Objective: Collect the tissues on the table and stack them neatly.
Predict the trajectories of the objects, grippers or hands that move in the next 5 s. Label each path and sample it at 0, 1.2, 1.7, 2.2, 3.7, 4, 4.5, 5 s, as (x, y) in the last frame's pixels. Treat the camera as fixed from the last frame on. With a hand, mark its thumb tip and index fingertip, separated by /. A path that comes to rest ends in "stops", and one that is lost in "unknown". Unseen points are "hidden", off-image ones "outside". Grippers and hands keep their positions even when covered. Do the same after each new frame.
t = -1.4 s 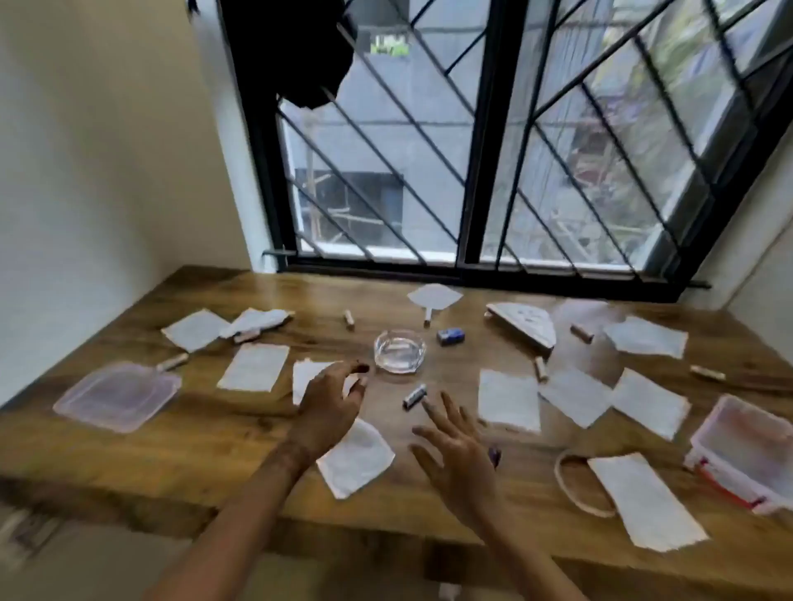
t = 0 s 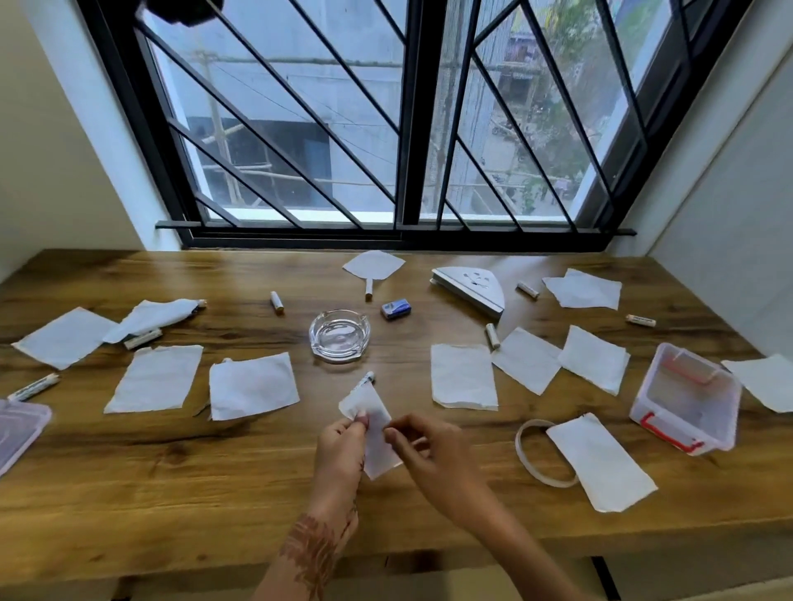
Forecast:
white tissue stack: (370, 427) (464, 362) (448, 372) (451, 373) (495, 357) (510, 353) (529, 369) (536, 377)
white tissue: (463, 377) (467, 352) hidden hidden hidden hidden hidden hidden
white tissue: (528, 359) (528, 359) (527, 353) (520, 343) hidden hidden hidden hidden
white tissue: (595, 359) (595, 359) (595, 359) (595, 359) (534, 340) (504, 332) hidden hidden
white tissue: (601, 462) (601, 462) (601, 462) (601, 462) (601, 462) (601, 462) (603, 455) (624, 411)
left hand: (363, 409)/(382, 415) (465, 327)/(472, 351) (436, 369)/(441, 366) (435, 359)/(436, 363) (481, 347)/(492, 347) (510, 340)/(507, 347) (514, 364)/(517, 364) (519, 371)/(524, 372)
right hand: (385, 430)/(377, 424) (458, 365)/(458, 365) (519, 366)/(519, 359) (525, 339)/(527, 345) (530, 332)/(526, 331) (515, 343)/(499, 348) (613, 476)/(607, 461) (628, 419)/(630, 429)

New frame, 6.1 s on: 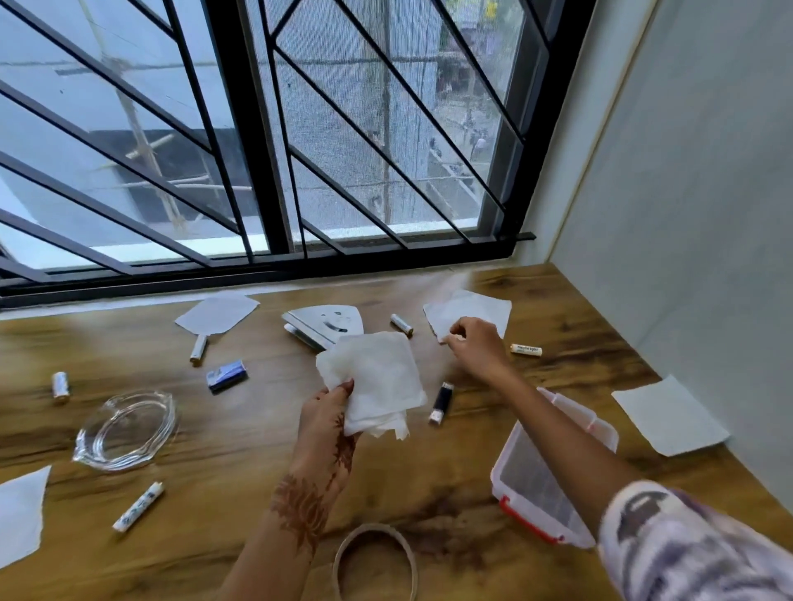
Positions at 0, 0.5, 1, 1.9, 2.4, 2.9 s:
white tissue stack: (374, 380) (393, 366) (401, 365) (412, 368) (439, 373) (466, 388)
white tissue: (456, 315) (439, 318) (402, 357) hidden hidden hidden
white tissue: (484, 311) (484, 311) (484, 311) (428, 327) hidden hidden
white tissue: (669, 415) (669, 415) (669, 415) (669, 415) (669, 415) (683, 437)
left hand: (356, 381)/(369, 383) (378, 364)/(388, 359) (380, 336)/(408, 346) (395, 353)/(401, 349) (426, 355)/(431, 347) (456, 368)/(464, 371)
right hand: (445, 337)/(451, 336) (443, 324)/(447, 327) (396, 388)/(391, 376) (441, 330)/(434, 329) (505, 360)/(492, 351) (637, 444)/(641, 426)

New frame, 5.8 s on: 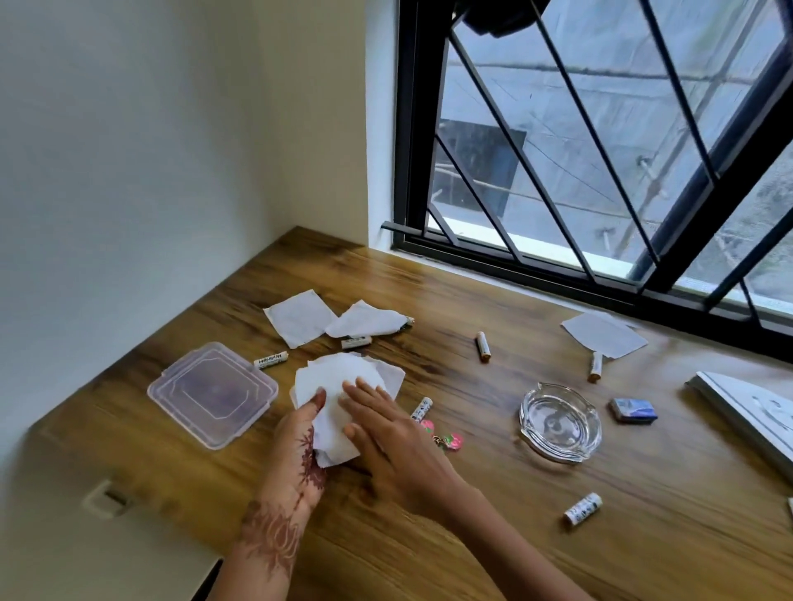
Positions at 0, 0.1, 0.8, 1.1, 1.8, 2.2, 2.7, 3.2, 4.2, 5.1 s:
white tissue stack: (335, 403) (324, 404) (275, 425) (287, 416) (268, 406) (270, 405) (265, 402) (256, 393) (296, 391) (441, 350)
white tissue: (387, 375) (387, 375) (355, 375) (295, 405) hidden hidden hidden hidden hidden hidden
white tissue: (300, 317) (300, 317) (300, 317) (300, 317) (300, 317) (293, 324) (279, 335) (256, 378) hidden hidden
white tissue: (365, 321) (365, 321) (365, 321) (365, 321) (365, 321) (365, 321) (365, 321) (365, 321) (310, 346) hidden
right hand: (347, 423)/(337, 386) (356, 401)/(349, 369) (361, 382)/(359, 380) (308, 388)/(306, 380) (311, 345)/(309, 330) (308, 342)/(304, 337) (294, 340)/(293, 346) (277, 370)/(266, 362) (324, 350)/(317, 337) (564, 336)/(581, 334)

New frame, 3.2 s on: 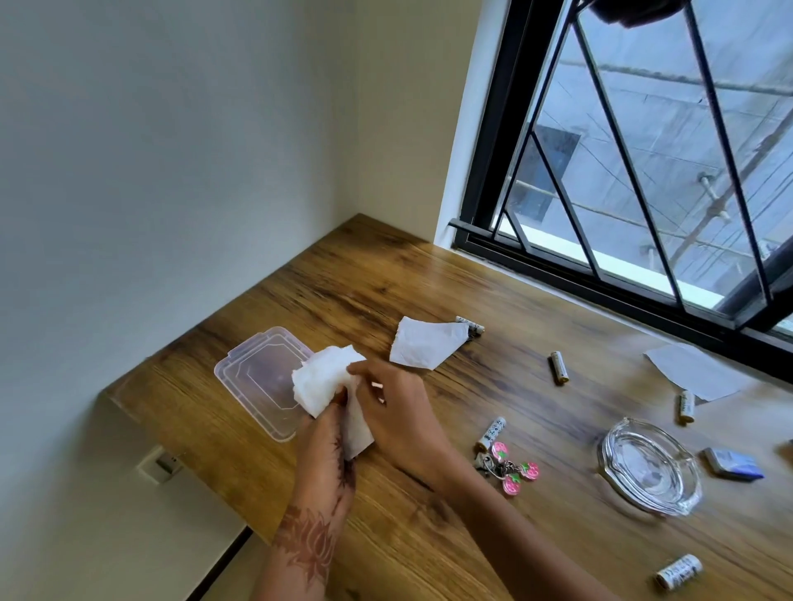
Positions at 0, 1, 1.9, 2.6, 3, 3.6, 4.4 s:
white tissue stack: (332, 392) (370, 394) (528, 371) (542, 377) (571, 378) (670, 446) (744, 494)
white tissue: (426, 342) (397, 350) hidden hidden hidden hidden hidden
white tissue: (698, 371) (698, 371) (701, 365) (638, 346) (602, 378) hidden hidden
left hand: (343, 388)/(355, 385) (364, 373)/(361, 367) (520, 355)/(524, 355) (538, 362)/(539, 360) (580, 363)/(597, 372) (655, 420)/(664, 426) (748, 471)/(726, 456)
right hand: (360, 371)/(346, 361) (410, 357)/(402, 341) (651, 368)/(669, 368) (621, 344)/(620, 345) (563, 383)/(552, 388) outside outside

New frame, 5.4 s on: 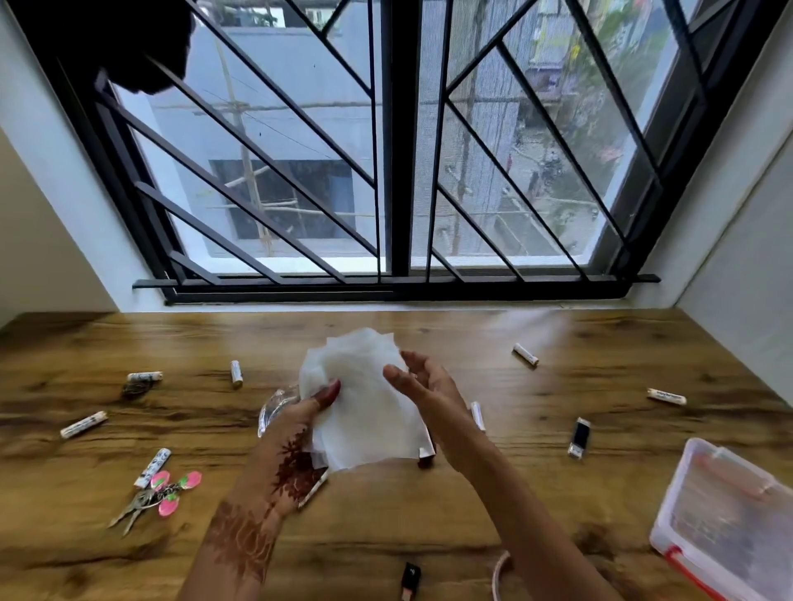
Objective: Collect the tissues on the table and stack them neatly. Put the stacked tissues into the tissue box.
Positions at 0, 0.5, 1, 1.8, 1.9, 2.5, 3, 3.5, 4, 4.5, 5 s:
white tissue stack: (365, 400) (403, 356) (426, 320) (398, 387) (401, 389) (409, 388) (412, 385) (557, 336) (707, 308) (712, 317) (716, 316)
metal tissue holder: (426, 456) (426, 456) (426, 456) (428, 373) (429, 375) (429, 401) (428, 401) (570, 343) (706, 313) (702, 321) (703, 324)
left hand: (349, 383)/(367, 379) (381, 331)/(392, 339) (405, 326)/(414, 314) (404, 358)/(421, 351) (397, 355)/(416, 352) (391, 374)/(379, 336) (416, 428)/(433, 398) (554, 375)/(586, 367) (716, 342)/(742, 338) (713, 351)/(734, 343) (720, 348)/(735, 339)
right hand: (379, 373)/(394, 354) (432, 366)/(420, 350) (449, 345)/(462, 315) (412, 407)/(415, 392) (414, 418)/(417, 398) (404, 414)/(432, 399) (416, 417)/(429, 395) (569, 374)/(576, 354) (712, 336)/(720, 324) (715, 342)/(722, 337) (720, 341)/(729, 337)

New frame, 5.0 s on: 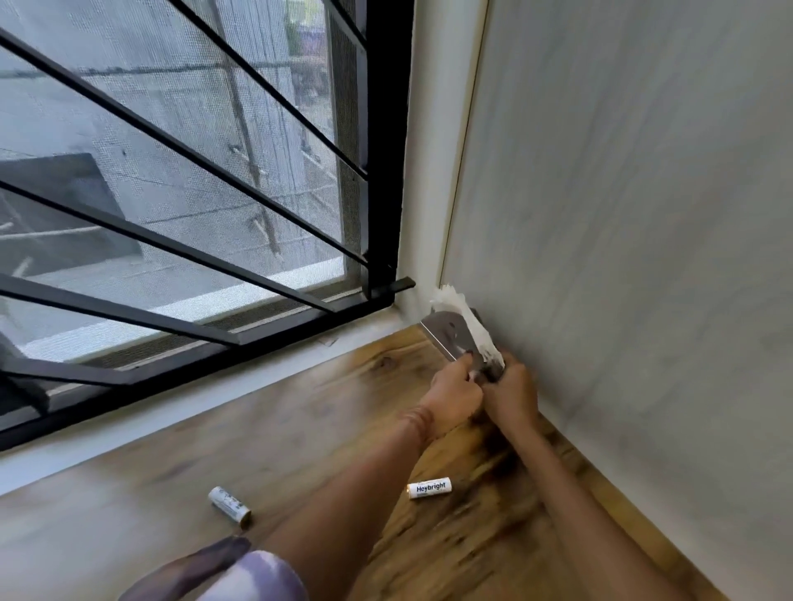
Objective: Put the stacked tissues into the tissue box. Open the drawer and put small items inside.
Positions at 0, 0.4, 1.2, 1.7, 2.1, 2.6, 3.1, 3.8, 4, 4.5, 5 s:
white tissue stack: (468, 325) (467, 327) (477, 341) stops
metal tissue holder: (458, 340) (456, 341) (461, 362) stops
left hand: (472, 390)/(486, 365) (448, 414)/(464, 380) unknown
right hand: (474, 369)/(482, 356) (462, 369)/(500, 323) unknown

